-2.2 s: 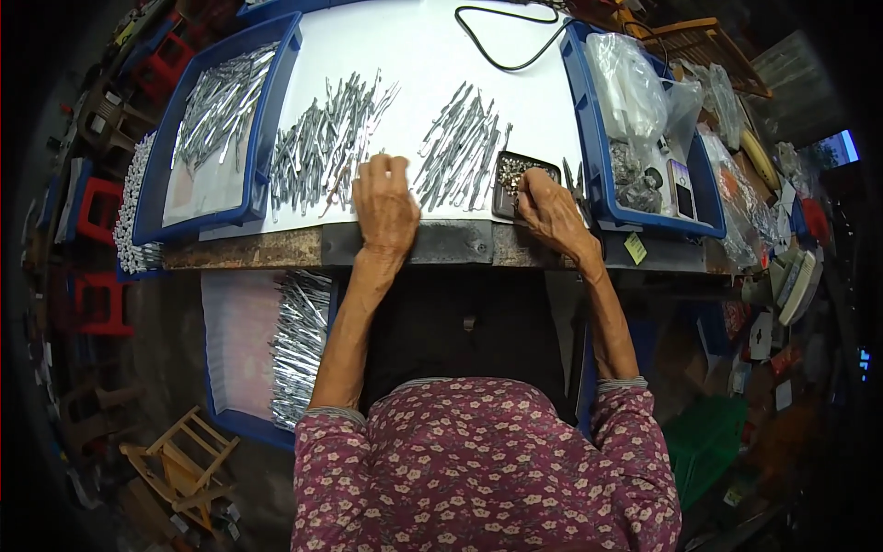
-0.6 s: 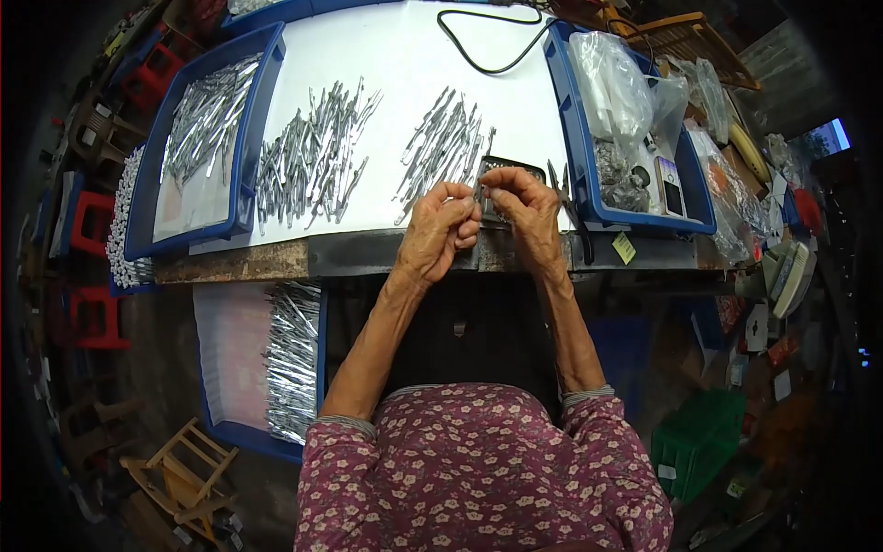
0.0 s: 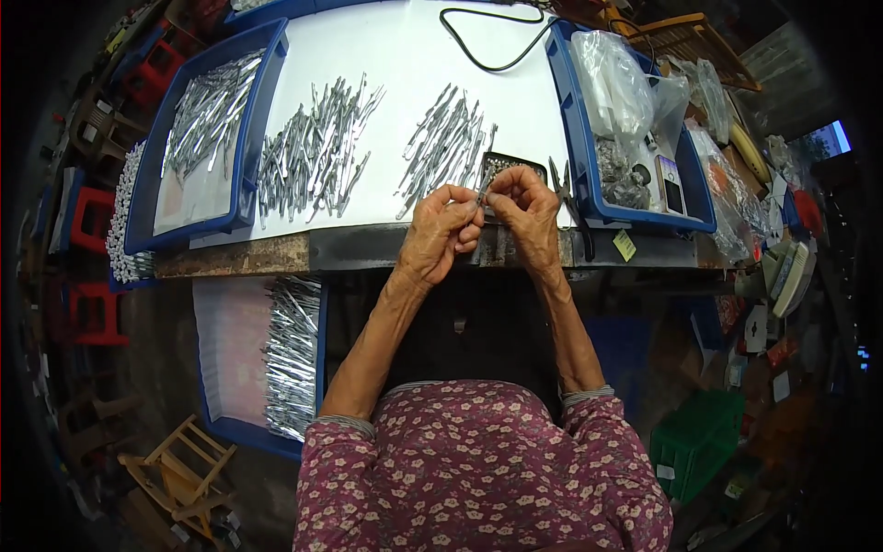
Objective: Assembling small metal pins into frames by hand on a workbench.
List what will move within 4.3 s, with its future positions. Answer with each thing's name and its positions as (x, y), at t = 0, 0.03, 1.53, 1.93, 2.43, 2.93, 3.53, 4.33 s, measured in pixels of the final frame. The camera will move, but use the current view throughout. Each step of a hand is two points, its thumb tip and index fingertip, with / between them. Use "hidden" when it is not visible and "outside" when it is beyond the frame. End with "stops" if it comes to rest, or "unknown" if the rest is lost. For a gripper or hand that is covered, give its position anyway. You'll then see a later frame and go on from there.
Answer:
left hand: (472, 203)/(474, 199) (473, 203)/(474, 199) (479, 217)/(481, 215) (479, 221)/(479, 213) (474, 220)/(476, 211) stops
right hand: (492, 195)/(496, 189) (492, 196)/(496, 189) (499, 198)/(502, 180) (495, 196)/(500, 184) (504, 189)/(504, 181) (509, 193)/(510, 188) (499, 195)/(506, 193) (498, 193)/(504, 195)

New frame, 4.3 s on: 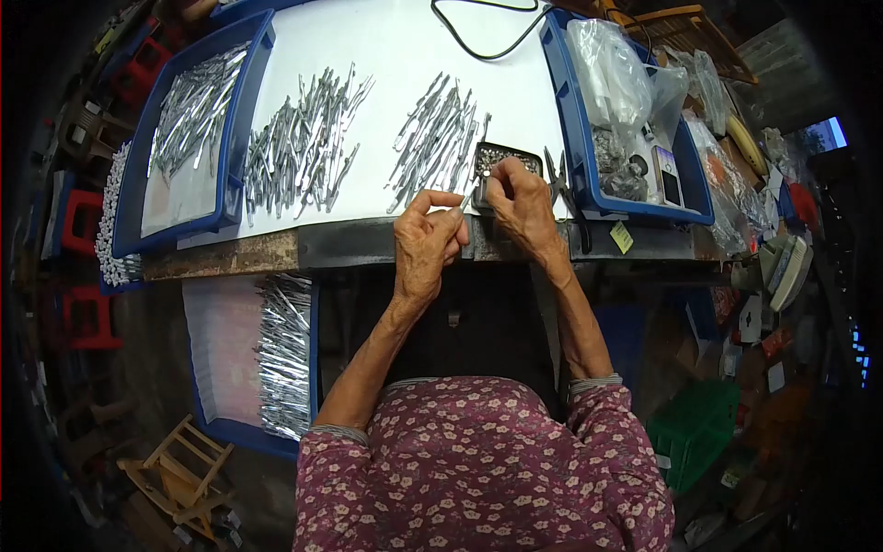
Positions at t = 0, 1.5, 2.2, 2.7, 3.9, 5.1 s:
thin flat metal strip: (464, 203) (459, 198) (460, 193) (457, 189) (359, 170) (323, 264)
left hand: (461, 212)/(463, 204) (455, 204)/(459, 199) (456, 196)/(460, 190) (449, 194)/(456, 190) (354, 180)/(356, 173) (217, 534)/(119, 381)
right hand: (492, 185)/(499, 186) (471, 198)/(480, 180) (479, 183)/(476, 174) (476, 179)/(468, 174) (573, 173)/(555, 134) (774, 389)/(807, 184)

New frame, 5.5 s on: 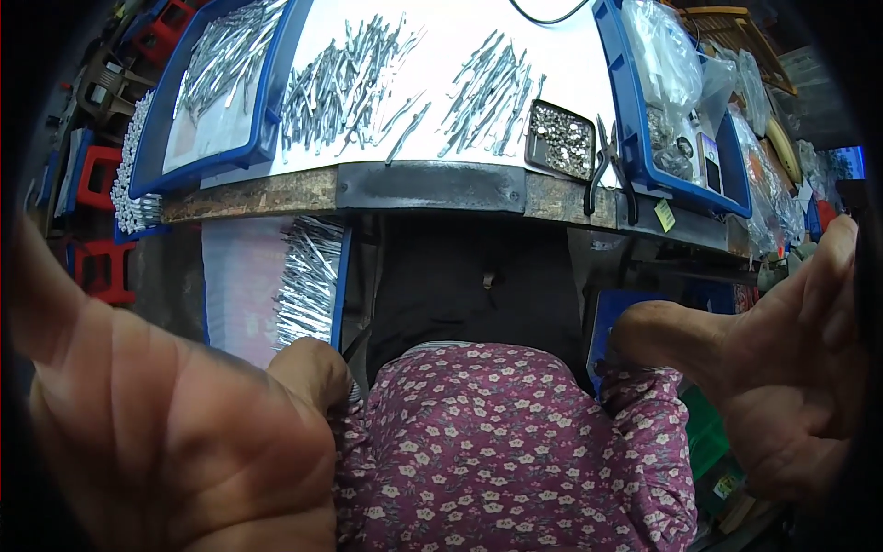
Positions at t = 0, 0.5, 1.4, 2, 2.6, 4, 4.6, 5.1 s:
thin flat metal strip: (407, 134) (407, 134) (407, 134) (407, 134) (408, 30) hidden outside (716, 32)
left hand: outside/(105, 211) (216, 502)/(112, 274) (239, 495)/(107, 196) (425, 145)/(431, 135) (391, 135)/(394, 121) (425, 118)/(422, 113) (422, 101)/(415, 107) (498, 124)/(508, 129)

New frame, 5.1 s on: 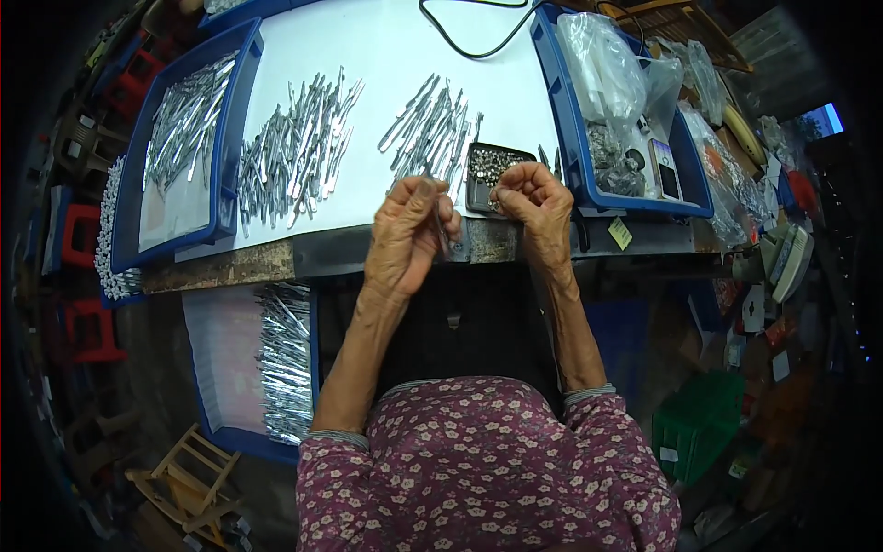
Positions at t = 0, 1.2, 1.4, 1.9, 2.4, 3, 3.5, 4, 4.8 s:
thin flat metal strip: (437, 218) (455, 215) (452, 215) (457, 214) (445, 218) (444, 217) (444, 213) (453, 211) (453, 201)
left hand: (428, 185)/(440, 185) (453, 215)/(456, 213) (455, 218)/(455, 216) (462, 221)/(458, 220) (455, 219)/(453, 218) (456, 221)/(453, 222) (457, 217)/(453, 220) (459, 215)/(458, 218) (455, 212)/(454, 208)
right hand: (502, 189)/(504, 180) (477, 209)/(481, 201) (474, 211)/(479, 203) (474, 211)/(483, 204) (474, 211)/(481, 201) (472, 213)/(480, 203) (474, 212)/(481, 198) (484, 204)/(482, 184) (473, 177)/(472, 199)

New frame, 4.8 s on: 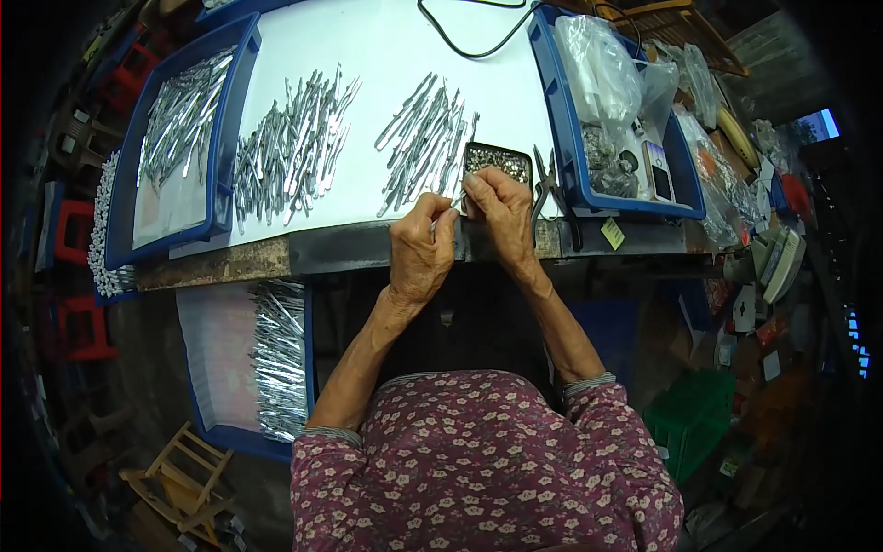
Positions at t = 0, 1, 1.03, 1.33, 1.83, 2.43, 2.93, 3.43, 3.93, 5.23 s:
thin flat metal strip: (458, 204) (442, 196) (441, 196) (444, 198) (443, 196) (439, 199) (448, 198) (454, 198) (456, 197) (458, 184)
left hand: (451, 211)/(450, 207) (435, 210)/(441, 204) (434, 210)/(440, 203) (433, 209)/(440, 203) (435, 211)/(439, 204) (432, 209)/(436, 202) (443, 201)/(447, 194) (449, 202)/(451, 195) (446, 201)/(451, 196) (451, 191)/(457, 185)
right hand: (469, 177)/(467, 198) (496, 185)/(497, 183) (495, 186)/(496, 183) (486, 188)/(491, 186) (479, 190)/(486, 189) (478, 192)/(485, 190) (466, 198)/(469, 195) (460, 201)/(465, 192) (465, 198)/(473, 181) (470, 184)/(477, 164)

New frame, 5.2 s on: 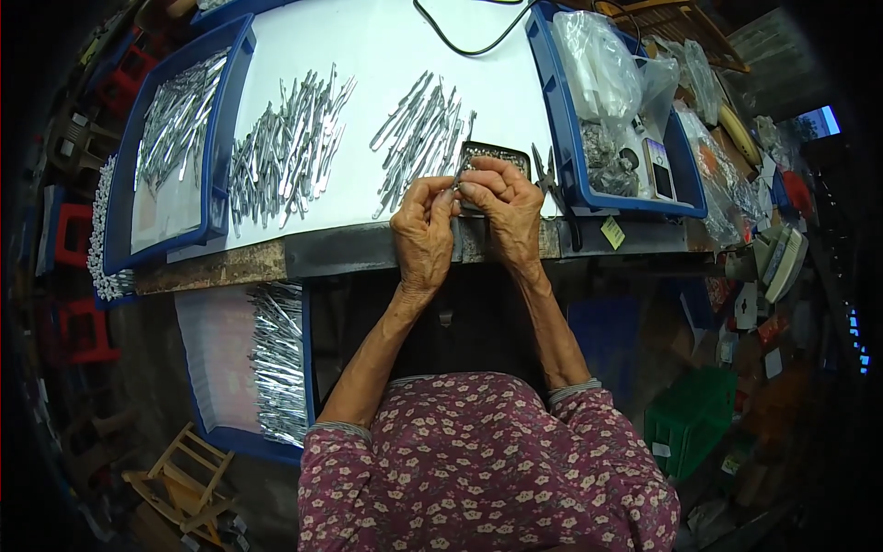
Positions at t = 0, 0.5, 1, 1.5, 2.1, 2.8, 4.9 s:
left hand: (448, 192)/(454, 186) (445, 195)/(453, 186) (445, 194)/(452, 186) (449, 192)/(454, 183) (458, 193)/(463, 188) (444, 194)/(449, 187) (355, 173)/(360, 164)
right hand: (468, 185)/(475, 164) (465, 184)/(473, 165) (463, 183)/(467, 168) (464, 181)/(466, 169) (473, 173)/(474, 165) (460, 179)/(459, 165) (480, 189)/(481, 190)

